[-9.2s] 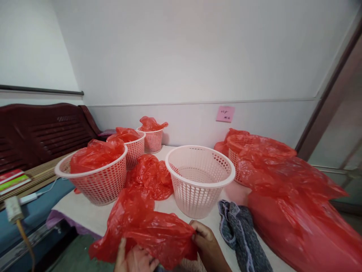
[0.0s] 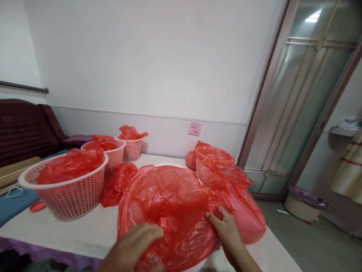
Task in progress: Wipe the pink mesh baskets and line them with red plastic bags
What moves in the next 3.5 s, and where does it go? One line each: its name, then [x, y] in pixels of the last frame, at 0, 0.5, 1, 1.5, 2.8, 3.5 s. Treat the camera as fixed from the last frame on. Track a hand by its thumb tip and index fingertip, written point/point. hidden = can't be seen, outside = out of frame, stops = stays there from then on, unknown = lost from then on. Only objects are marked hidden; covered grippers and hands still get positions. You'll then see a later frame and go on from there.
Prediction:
pink mesh basket: [170, 215] [165, 223] [162, 222] [162, 223] [165, 221] [165, 222]
red plastic bag: [169, 214] [162, 221] [159, 221] [161, 222] [167, 221] [165, 222]
right hand: [206, 209]/[205, 205] [202, 213]/[202, 204] [202, 218]/[203, 205] [204, 219]/[204, 207] [203, 195]/[207, 208] [191, 197]/[191, 207]

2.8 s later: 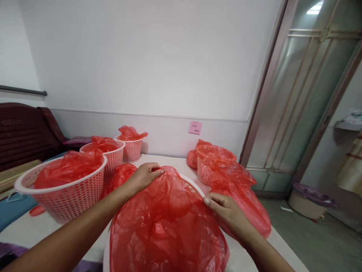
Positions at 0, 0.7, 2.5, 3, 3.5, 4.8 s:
pink mesh basket: [165, 225] [165, 227] [173, 222] [176, 214] [178, 217] [174, 205]
red plastic bag: [167, 225] [165, 227] [175, 221] [179, 207] [180, 203] [176, 195]
left hand: [164, 170]/[157, 176] [167, 173]/[161, 180] [154, 170]/[151, 177] [145, 169]/[143, 176] unknown
right hand: [204, 197]/[209, 210] [192, 201]/[192, 211] [207, 191]/[208, 198] [209, 187]/[209, 195] [210, 188]/[211, 196] [207, 187]/[203, 190]

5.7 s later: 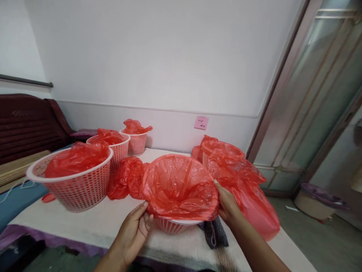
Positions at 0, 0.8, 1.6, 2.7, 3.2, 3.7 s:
left hand: [148, 205]/[148, 201] [147, 200]/[148, 199] [159, 202]/[157, 201] [153, 203]/[151, 203] [174, 211]/[173, 215] [161, 203]/[155, 210]

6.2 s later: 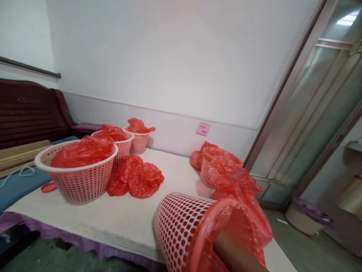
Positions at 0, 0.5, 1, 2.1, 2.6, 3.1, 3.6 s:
pink mesh basket: hidden hidden [183, 228] [178, 218] [176, 212] [175, 211] [178, 199]
red plastic bag: hidden hidden [182, 228] [179, 215] [177, 205] [175, 210] [179, 194]

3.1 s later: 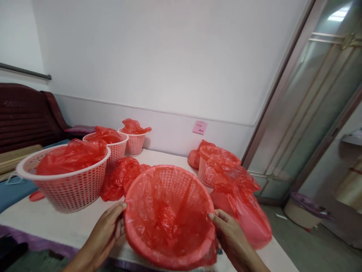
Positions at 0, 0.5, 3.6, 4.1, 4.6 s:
pink mesh basket: [170, 216] [173, 205] [179, 151] stops
red plastic bag: [170, 215] [175, 198] [180, 142] stops
left hand: [130, 202]/[130, 207] [134, 193]/[135, 196] [148, 218]/[149, 218] [147, 219]/[150, 218] [150, 219]/[151, 218]
right hand: [208, 211]/[211, 222] [207, 192]/[210, 195] [169, 184]/[169, 183] unknown

